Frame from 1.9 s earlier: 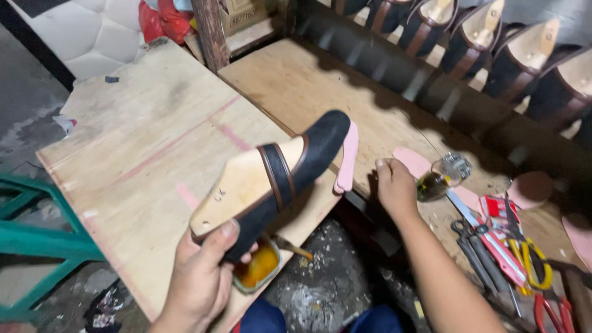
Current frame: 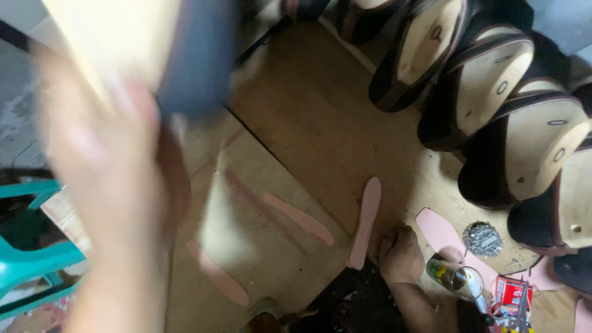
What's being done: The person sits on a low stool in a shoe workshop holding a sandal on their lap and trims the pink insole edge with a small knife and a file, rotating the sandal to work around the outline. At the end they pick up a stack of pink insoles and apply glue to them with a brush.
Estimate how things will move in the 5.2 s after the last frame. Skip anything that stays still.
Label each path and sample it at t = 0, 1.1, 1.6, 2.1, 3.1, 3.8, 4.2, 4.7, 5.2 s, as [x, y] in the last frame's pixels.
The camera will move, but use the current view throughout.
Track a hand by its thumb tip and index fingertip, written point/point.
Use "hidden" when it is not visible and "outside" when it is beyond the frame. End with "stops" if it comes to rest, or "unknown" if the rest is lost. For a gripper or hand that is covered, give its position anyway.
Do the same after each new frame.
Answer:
black strap shoe on wooden last: [153, 51] [242, 251] [242, 251] [242, 251] [242, 251] [242, 251] [234, 246] [235, 247] [217, 299]
black strap shoe with pink underside: hidden hidden hidden [237, 196] outside outside stops
pink insole strip: [218, 274] [218, 274] [218, 274] [218, 274] [218, 274] [218, 274] [182, 270] outside outside
right hand: [390, 230]/[395, 229] [319, 27]/outside unknown

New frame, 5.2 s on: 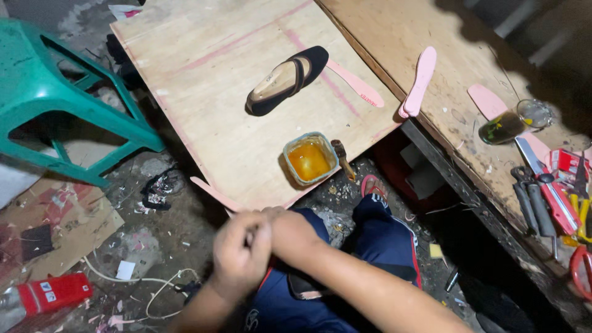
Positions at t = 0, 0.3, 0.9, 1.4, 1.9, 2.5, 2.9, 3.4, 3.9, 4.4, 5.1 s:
black strap shoe with pink underside: [310, 285] [344, 277] [353, 260] [350, 260] [350, 260] [349, 261] [350, 258] [351, 257] [353, 260] [363, 266] [359, 269]
pink insole strip: [215, 194] [333, 204] [411, 230] [360, 263] [355, 264] [355, 266] [356, 262] [359, 260] [364, 263] [376, 271] [372, 276]
left hand: [267, 222]/[262, 212] [308, 295]/[302, 256] [314, 251]/[317, 233] [316, 272]/[316, 234] [316, 270]/[315, 236] [313, 265]/[312, 237] [312, 258]/[312, 235] [314, 258]/[315, 234] [351, 266]/[336, 242] [351, 267]/[333, 250] [360, 279]/[347, 252]
right hand: [265, 229]/[261, 219] [381, 224]/[376, 216] [449, 267]/[447, 258] [413, 274]/[408, 265] [407, 273]/[402, 265] [404, 273]/[400, 264] [409, 271]/[408, 261] [412, 270]/[413, 266] [409, 274]/[408, 270] [427, 285]/[421, 278] [395, 293]/[411, 270]

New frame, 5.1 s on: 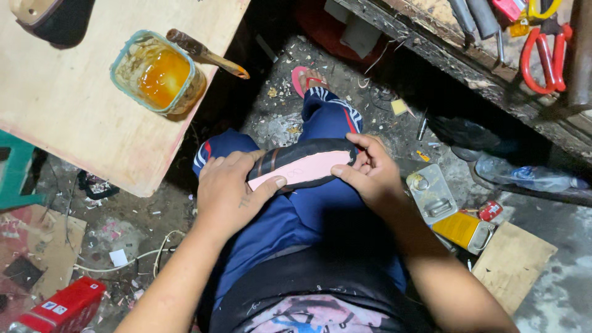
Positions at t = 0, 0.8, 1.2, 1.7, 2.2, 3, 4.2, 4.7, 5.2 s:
black strap shoe with pink underside: [292, 166] [292, 170] [294, 165] [294, 159] [293, 158] [292, 158] [277, 159] [273, 162] [270, 165]
pink insole strip: [299, 171] [299, 175] [303, 164] [303, 154] [302, 154] [299, 152] [275, 157] [277, 159] [265, 163]
wooden-handled cobbler's hammer: [581, 60] [581, 60] [581, 60] outside [376, 175] [356, 185] [278, 188] [270, 190] [273, 206]
left hand: [281, 181]/[261, 158] [283, 183]/[259, 167] [281, 174]/[257, 165] [281, 163]/[256, 156] [281, 159]/[261, 158] [276, 153]/[260, 156] [238, 163]/[226, 155] [249, 189]/[229, 155] [249, 191]/[231, 158]
right hand: [338, 173]/[351, 141] [325, 172]/[319, 139] [442, 97]/[463, 67] [580, 67]/outside [375, 192]/[388, 156] [357, 203]/[366, 169] [321, 210]/[322, 165] [308, 209]/[305, 165] [284, 216]/[284, 173]

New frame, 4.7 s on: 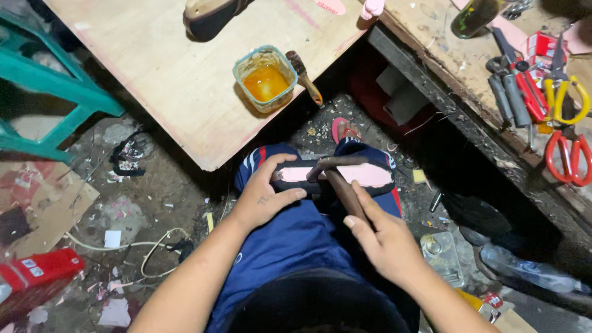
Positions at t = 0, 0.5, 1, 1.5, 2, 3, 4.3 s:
black strap shoe with pink underside: [331, 176] [327, 177] [337, 193] [343, 181] [339, 177] [348, 193] [291, 206]
pink insole strip: [335, 174] [323, 175] [347, 201] [347, 180] [337, 173] [356, 204] [293, 206]
wooden-handled cobbler's hammer: [342, 187] [353, 195] [553, 164] [457, 204] [374, 200] outside outside
red utility knife: [525, 83] [525, 83] [525, 83] [525, 83] [525, 83] [525, 83] [558, 105]
left hand: [303, 191]/[295, 159] [302, 194]/[295, 162] [308, 206]/[293, 187] [307, 172]/[309, 166] [308, 165]/[307, 163] [321, 219]/[326, 184] [268, 157]/[299, 162]
right hand: [353, 223]/[360, 184] [338, 218]/[346, 182] [516, 202]/[556, 180] [432, 245]/[447, 211] [382, 236]/[396, 204] [566, 177]/outside [531, 118]/[534, 114]

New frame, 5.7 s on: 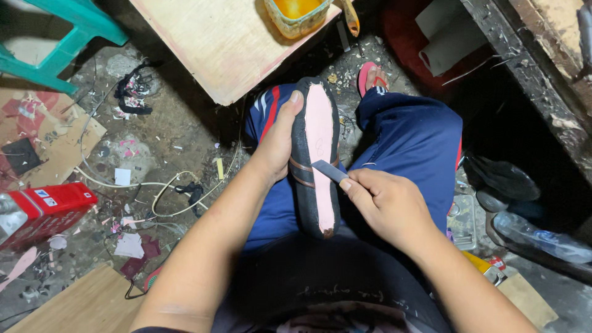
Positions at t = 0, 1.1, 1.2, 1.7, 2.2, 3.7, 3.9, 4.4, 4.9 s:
black strap shoe with pink underside: [316, 159] [319, 161] [317, 161] [316, 161] [317, 160] [251, 127] [243, 138] [239, 141] [242, 146]
pink insole strip: [320, 155] [322, 160] [321, 159] [320, 159] [320, 159] [254, 126] [245, 137] [242, 141] [245, 146]
red utility knife: [340, 179] [339, 189] [339, 189] [336, 189] [337, 196] [339, 169] [307, 157] [292, 154] [289, 155]
left hand: [296, 95]/[324, 109] [299, 101]/[328, 114] [299, 101]/[326, 114] [298, 100]/[324, 111] [299, 102]/[326, 113] [236, 125]/[232, 97] [226, 137]/[220, 105] [222, 143]/[209, 108] [231, 149]/[219, 114]
right hand: [345, 185]/[346, 183] [344, 198]/[346, 199] [344, 199]/[346, 201] [343, 200]/[346, 202] [346, 206]/[349, 208] [350, 194]/[343, 162] [325, 186]/[316, 159] [311, 176]/[302, 154] [308, 177]/[299, 155]

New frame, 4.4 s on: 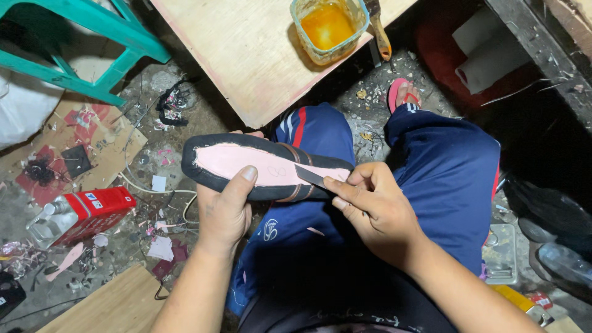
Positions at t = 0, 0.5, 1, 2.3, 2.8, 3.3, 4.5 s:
black strap shoe with pink underside: [265, 167] [269, 174] [270, 167] [278, 179] [285, 175] [270, 160] [331, 197]
pink insole strip: [268, 167] [272, 174] [273, 167] [287, 182] [294, 177] [278, 161] [333, 203]
red utility knife: [317, 180] [314, 181] [325, 185] [360, 169] [370, 163] [379, 184] [359, 135]
left hand: [250, 171]/[239, 135] [258, 177]/[248, 141] [255, 169]/[252, 136] [296, 193]/[277, 143] [299, 188]/[280, 142] [270, 164]/[240, 109] [302, 122]/[355, 125]
right hand: [336, 204]/[328, 182] [332, 205]/[324, 182] [345, 207]/[335, 186] [327, 184]/[332, 171] [347, 169]/[355, 160] [362, 200]/[361, 192] [379, 155]/[365, 123]

